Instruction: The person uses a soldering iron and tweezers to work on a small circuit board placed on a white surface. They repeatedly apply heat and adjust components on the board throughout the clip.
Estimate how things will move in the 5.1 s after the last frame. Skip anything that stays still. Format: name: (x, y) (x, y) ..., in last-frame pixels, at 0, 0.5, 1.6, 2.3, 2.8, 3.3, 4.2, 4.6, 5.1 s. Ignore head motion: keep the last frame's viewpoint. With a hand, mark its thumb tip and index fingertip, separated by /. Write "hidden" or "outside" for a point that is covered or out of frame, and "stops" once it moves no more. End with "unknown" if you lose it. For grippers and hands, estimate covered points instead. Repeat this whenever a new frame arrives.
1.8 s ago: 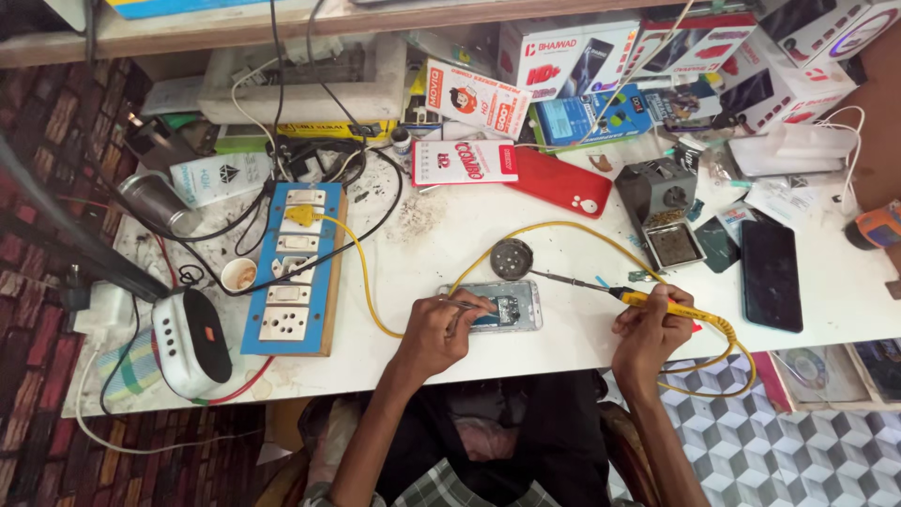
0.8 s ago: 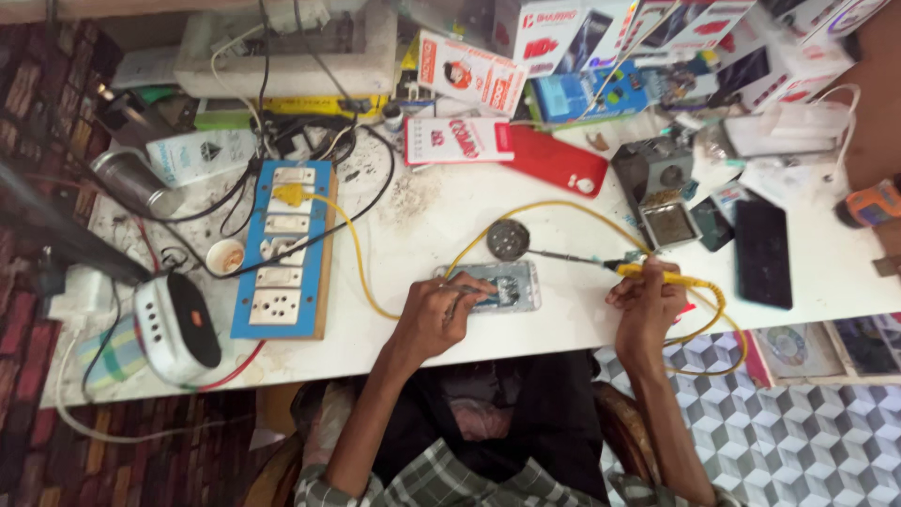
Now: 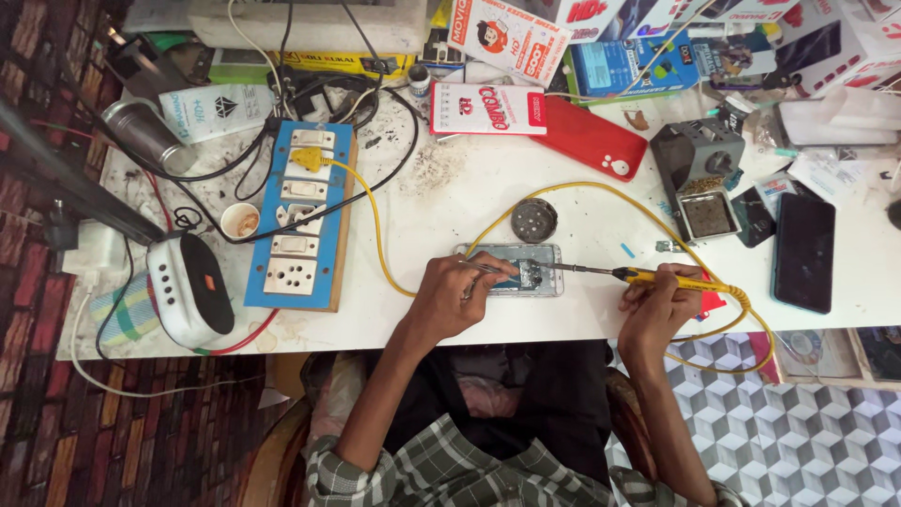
right hand: (667, 267)/(666, 270) (664, 262)/(661, 270) (665, 268)/(660, 277) (662, 265)/(654, 275) (663, 265)/(655, 272) (662, 268)/(649, 281) (665, 265)/(652, 280) (666, 266)/(655, 279) (674, 267)/(662, 277)

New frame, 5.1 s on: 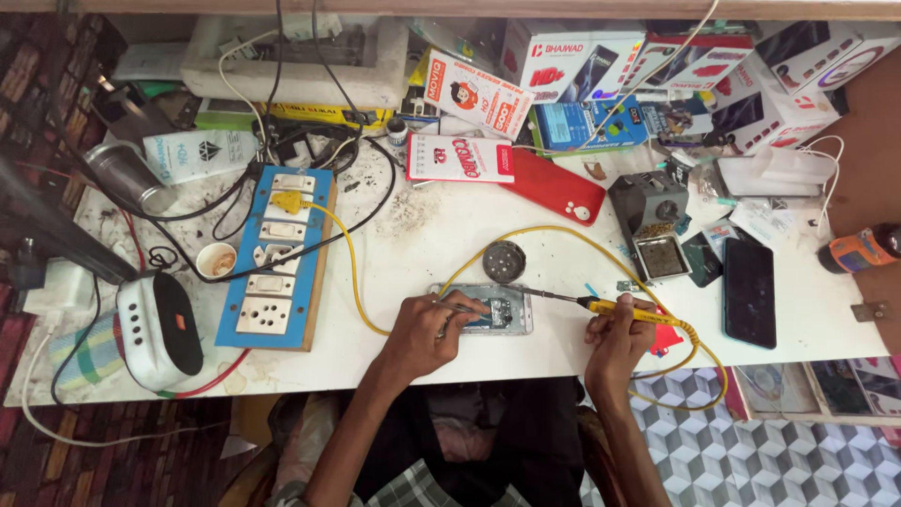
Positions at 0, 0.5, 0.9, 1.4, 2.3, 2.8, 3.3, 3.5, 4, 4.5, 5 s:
right hand: (630, 298)/(620, 307) (629, 297)/(618, 308) (644, 303)/(626, 305) (646, 290)/(632, 306) (630, 289)/(624, 304) (629, 290)/(620, 305) (627, 293)/(617, 307) (629, 291)/(620, 306) (644, 297)/(632, 314) (636, 293)/(632, 305) (636, 294)/(631, 307)

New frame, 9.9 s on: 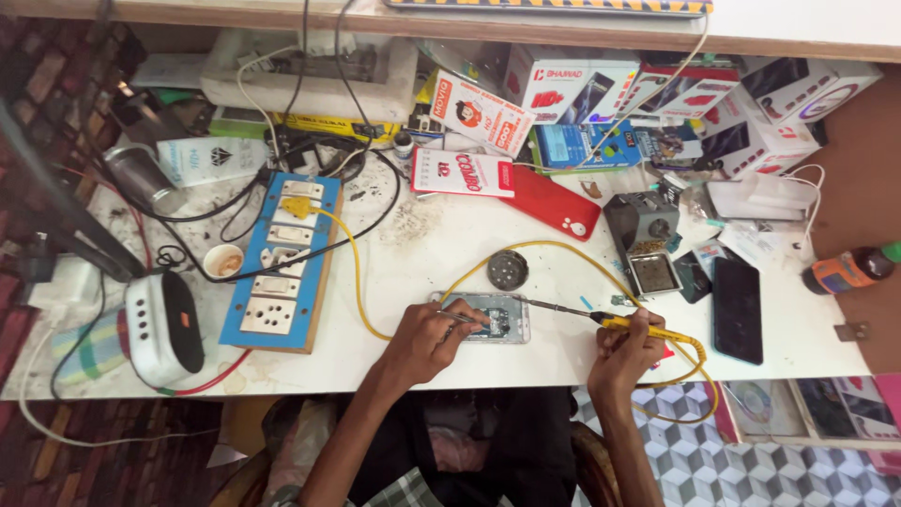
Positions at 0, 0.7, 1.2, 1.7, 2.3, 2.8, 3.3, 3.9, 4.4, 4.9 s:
yellow soldering iron: (612, 321) (615, 323) (624, 316) (605, 315) (595, 315) stops
right hand: (646, 309)/(637, 324) (647, 313)/(640, 322) (659, 310)/(652, 316) (634, 303)/(623, 318) (621, 300)/(613, 315) stops

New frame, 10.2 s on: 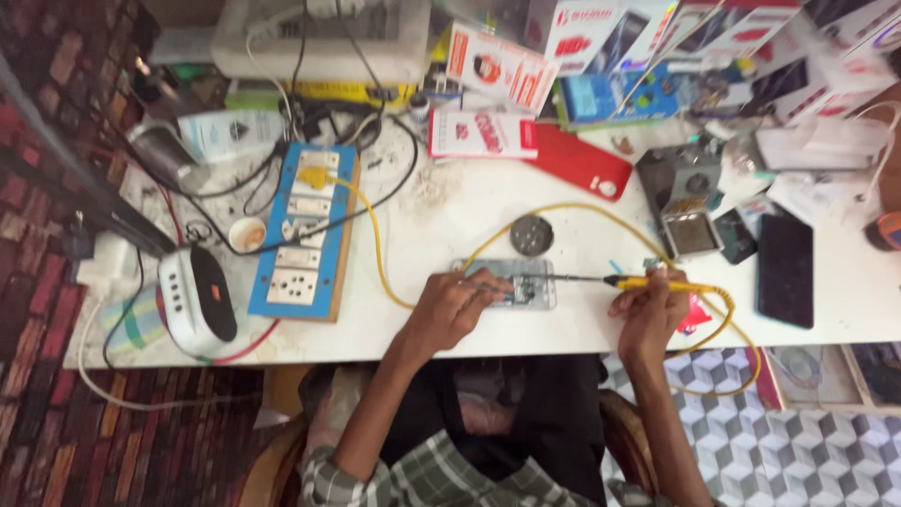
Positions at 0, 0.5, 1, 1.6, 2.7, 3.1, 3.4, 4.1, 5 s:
yellow soldering iron: (628, 283) (645, 289) (650, 288) (646, 292) (645, 292) (644, 287) (643, 295) (633, 291) (632, 287)
right hand: (666, 267)/(652, 275) (673, 277)/(668, 293) (687, 277)/(675, 295) (688, 280)/(673, 300) (686, 278)/(678, 291) (695, 278)/(672, 298) (685, 277)/(670, 299) (663, 272)/(661, 283) (660, 270)/(653, 280)

